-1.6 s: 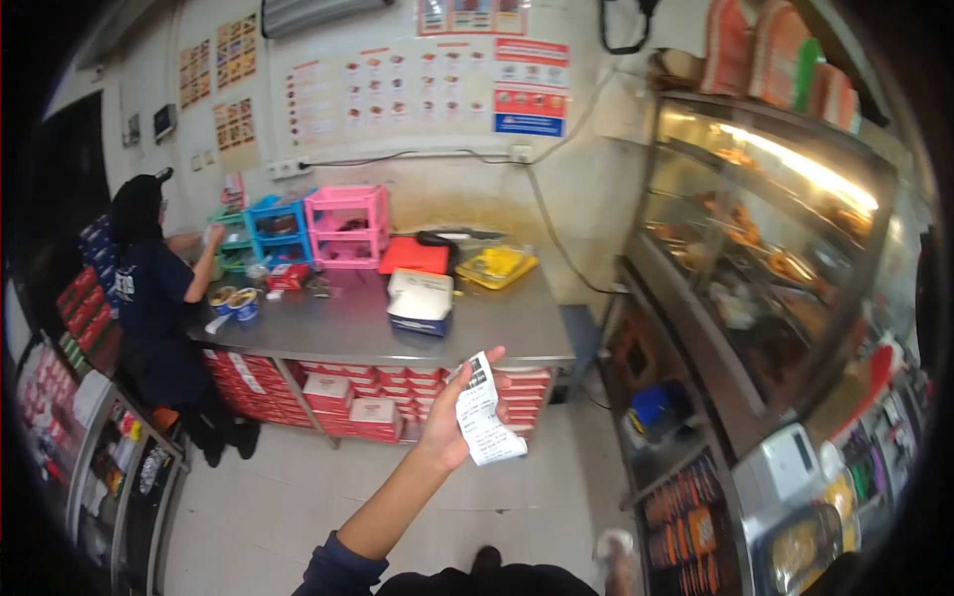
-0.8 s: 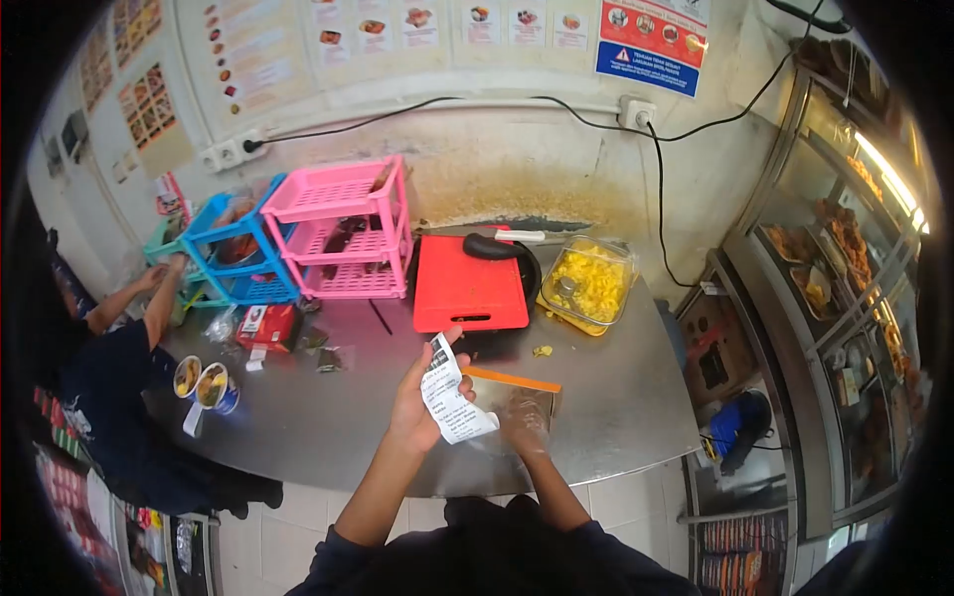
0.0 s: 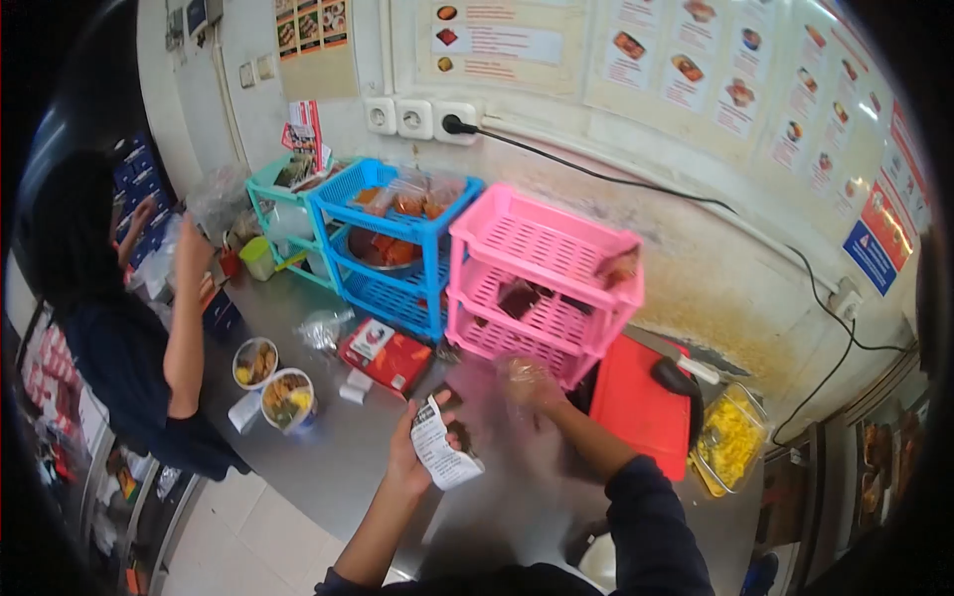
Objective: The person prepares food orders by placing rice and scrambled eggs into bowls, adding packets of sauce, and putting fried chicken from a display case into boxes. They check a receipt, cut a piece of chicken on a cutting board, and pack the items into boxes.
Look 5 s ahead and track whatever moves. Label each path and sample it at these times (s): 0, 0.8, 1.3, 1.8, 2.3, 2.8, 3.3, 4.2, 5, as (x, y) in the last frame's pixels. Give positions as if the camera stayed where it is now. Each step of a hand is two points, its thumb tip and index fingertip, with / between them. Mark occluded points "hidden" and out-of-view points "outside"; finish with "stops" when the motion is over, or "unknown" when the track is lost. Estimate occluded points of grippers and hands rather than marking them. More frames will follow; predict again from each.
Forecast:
white paper receipt: (441, 446) (461, 386) (648, 514) hidden hidden hidden hidden hidden hidden
dark sauce packet: hidden (549, 512) (622, 558) stops
left hand: (407, 398)/(443, 390) (448, 329)/(483, 330) (665, 458)/(690, 454) unknown
right hand: (503, 370)/(502, 365) (563, 503)/(572, 503) (628, 584)/(641, 570) unknown

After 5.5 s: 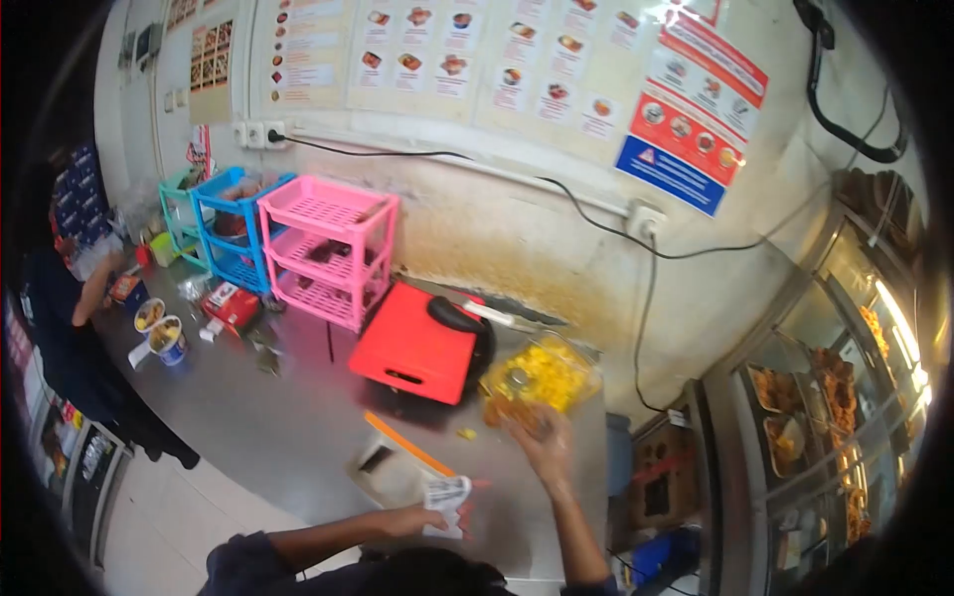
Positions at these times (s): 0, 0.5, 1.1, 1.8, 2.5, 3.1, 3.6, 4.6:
white paper receipt: (446, 504) (264, 366) (387, 272) (406, 306) (414, 298) (346, 246) (341, 316) (348, 409)
breaded chicken cutlet: (514, 414) (422, 348) (422, 348) (422, 348) (422, 348) (422, 348) (418, 355) (440, 474)
white-handled knife: (477, 307) (460, 296) (447, 341) (429, 349) (439, 343) (463, 289) (456, 289) hidden
left hand: (446, 532)/(480, 493) (275, 365)/(295, 355) (396, 276)/(407, 253) (399, 306)/(414, 283) (408, 301)/(418, 277) (366, 241)/(372, 234) (330, 279)/(352, 276) (350, 417)/(356, 407)
right hand: (513, 422)/(534, 397) (469, 304)/(474, 289) (462, 342)/(467, 340) (446, 346)/(457, 352) (456, 347)/(464, 348) (471, 304)/(482, 301) (402, 349)/(408, 330) (427, 491)/(428, 469)

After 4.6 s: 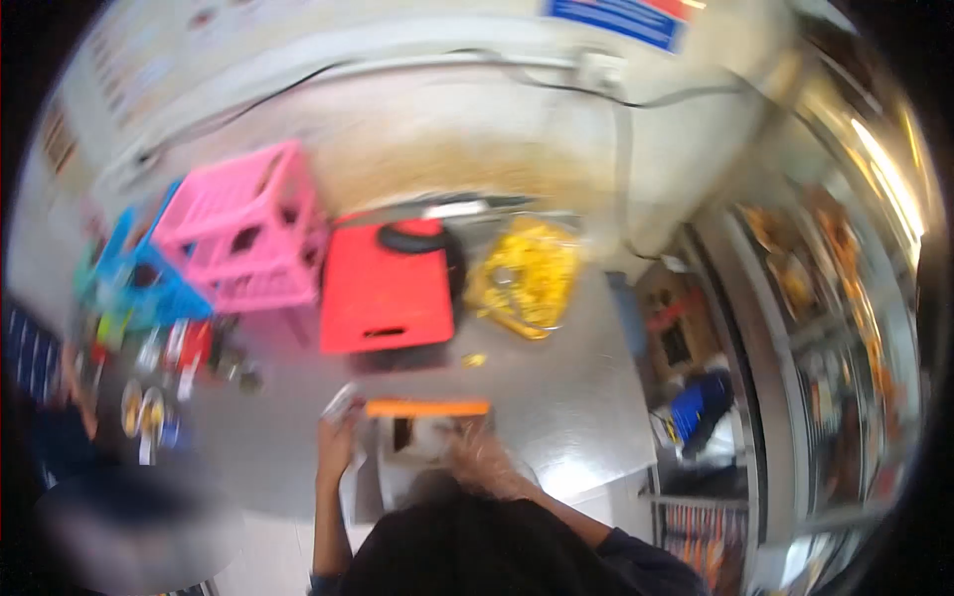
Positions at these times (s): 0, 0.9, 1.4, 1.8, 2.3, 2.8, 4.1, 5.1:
white paper receipt: (341, 401) (784, 397) (825, 401) (836, 393) (830, 376) (817, 344) hidden hidden
orange Mang Katsu box: (425, 447) (423, 423) stops
small white chicken box: hidden (822, 399) (822, 399) (822, 399) (822, 399) (824, 392) (825, 437) (813, 428)
sliding glass door: hidden (878, 407) (878, 407) (887, 397) (889, 313) stops
left hand: (348, 409)/(349, 393) (787, 359)/(800, 359) (833, 395)/(835, 373) (840, 399)/(843, 379) (823, 382)/(842, 370) (814, 354)/(826, 339) (801, 409)/(805, 417) (795, 396)/(799, 408)

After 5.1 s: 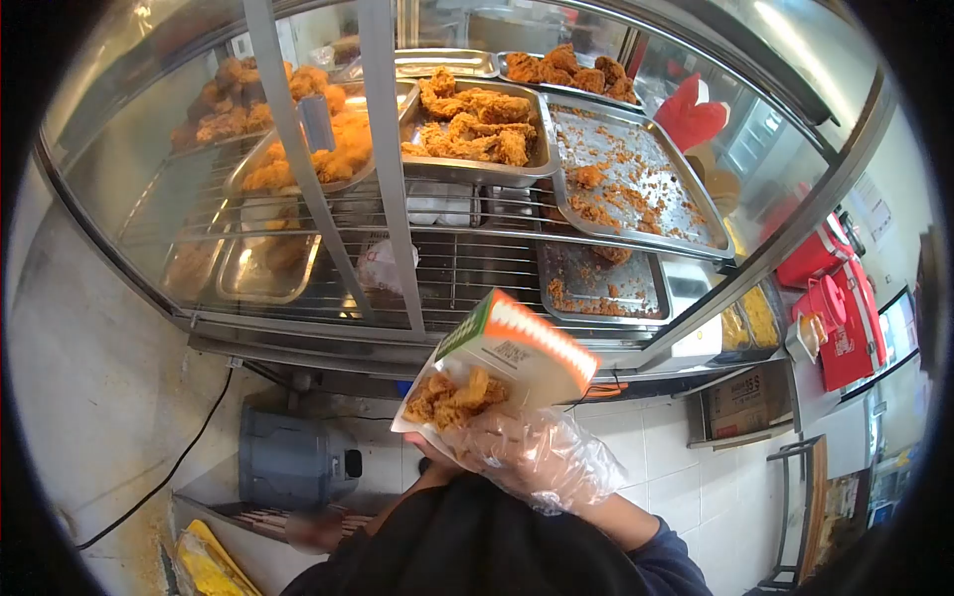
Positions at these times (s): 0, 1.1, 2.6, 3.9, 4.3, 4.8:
small white chicken box: (484, 381) outside outside outside outside outside
left hand: (395, 425)/(440, 360) outside outside outside outside outside
right hand: (485, 454)/(474, 439) outside outside outside outside outside

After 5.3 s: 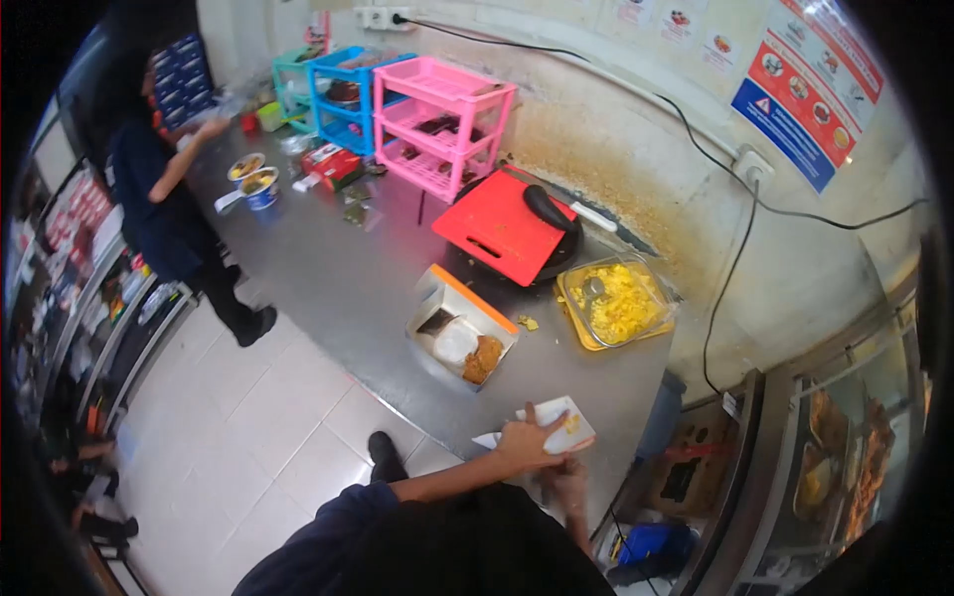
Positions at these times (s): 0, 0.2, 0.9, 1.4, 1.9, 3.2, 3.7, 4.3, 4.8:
white paper receipt: (487, 440) (470, 408) (478, 444) (353, 289) (341, 258) hidden hidden hidden (349, 255)
small white chicken box: (558, 426) (542, 410) (531, 406) (537, 411) stops
black pen: (420, 207) (420, 207) (420, 207) (418, 199) (387, 261) (343, 260) (344, 262) (337, 263) (386, 252)
left hand: (560, 453)/(566, 405) (545, 432)/(552, 386) (507, 422)/(537, 376) (350, 284)/(349, 256) (331, 275)/(346, 250) unknown
right hand: (548, 461)/(549, 458) (524, 444)/(527, 443) (601, 399)/(614, 392) (412, 208)/(417, 208) (384, 249)/(390, 244) (348, 251)/(343, 270) (342, 255)/(344, 272) (337, 264)/(337, 281) (368, 289)/(373, 265)

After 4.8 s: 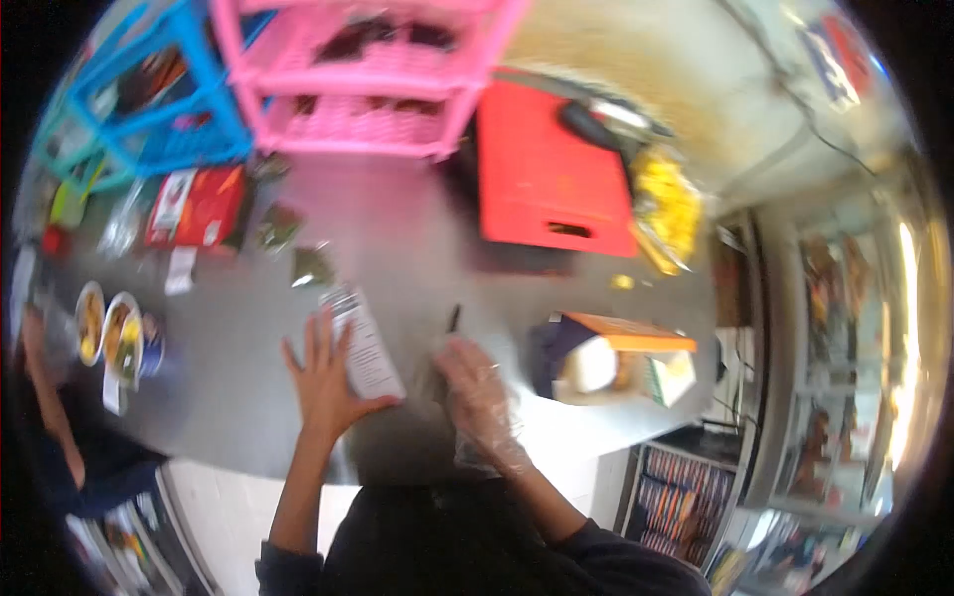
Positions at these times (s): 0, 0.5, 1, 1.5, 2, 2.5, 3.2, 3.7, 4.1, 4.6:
white paper receipt: (365, 346) (438, 289) (438, 289) (438, 289) (438, 289) (438, 289) (438, 289) (438, 289) (438, 289) (440, 273)
orange Mang Katsu box: (608, 359) (607, 356) (588, 347) (573, 342) (574, 355) (581, 368) (583, 391) stops
small white chicken box: (671, 375) (671, 375) (671, 375) (671, 375) (671, 375) (671, 375) (671, 375) (671, 375) (671, 375) (684, 349)
black pen: (453, 323) (477, 298) stops
left hand: (395, 398)/(345, 319) (576, 365)/(569, 313) (539, 335)/(545, 303) (527, 321)/(528, 288) (518, 352)/(527, 313) (542, 398)/(549, 347) (556, 435)/(572, 405) (675, 255)/(670, 263) (645, 85)/(642, 86) (446, 278)/(391, 252)
right hand: (463, 388)/(451, 358) (674, 353)/(681, 327) (661, 362)/(660, 336) (657, 355)/(653, 329) (646, 361)/(648, 330) (639, 369)/(637, 337) (636, 422)/(629, 415) (687, 341)/(710, 282) (698, 328)/(718, 284) (655, 383)/(692, 326)

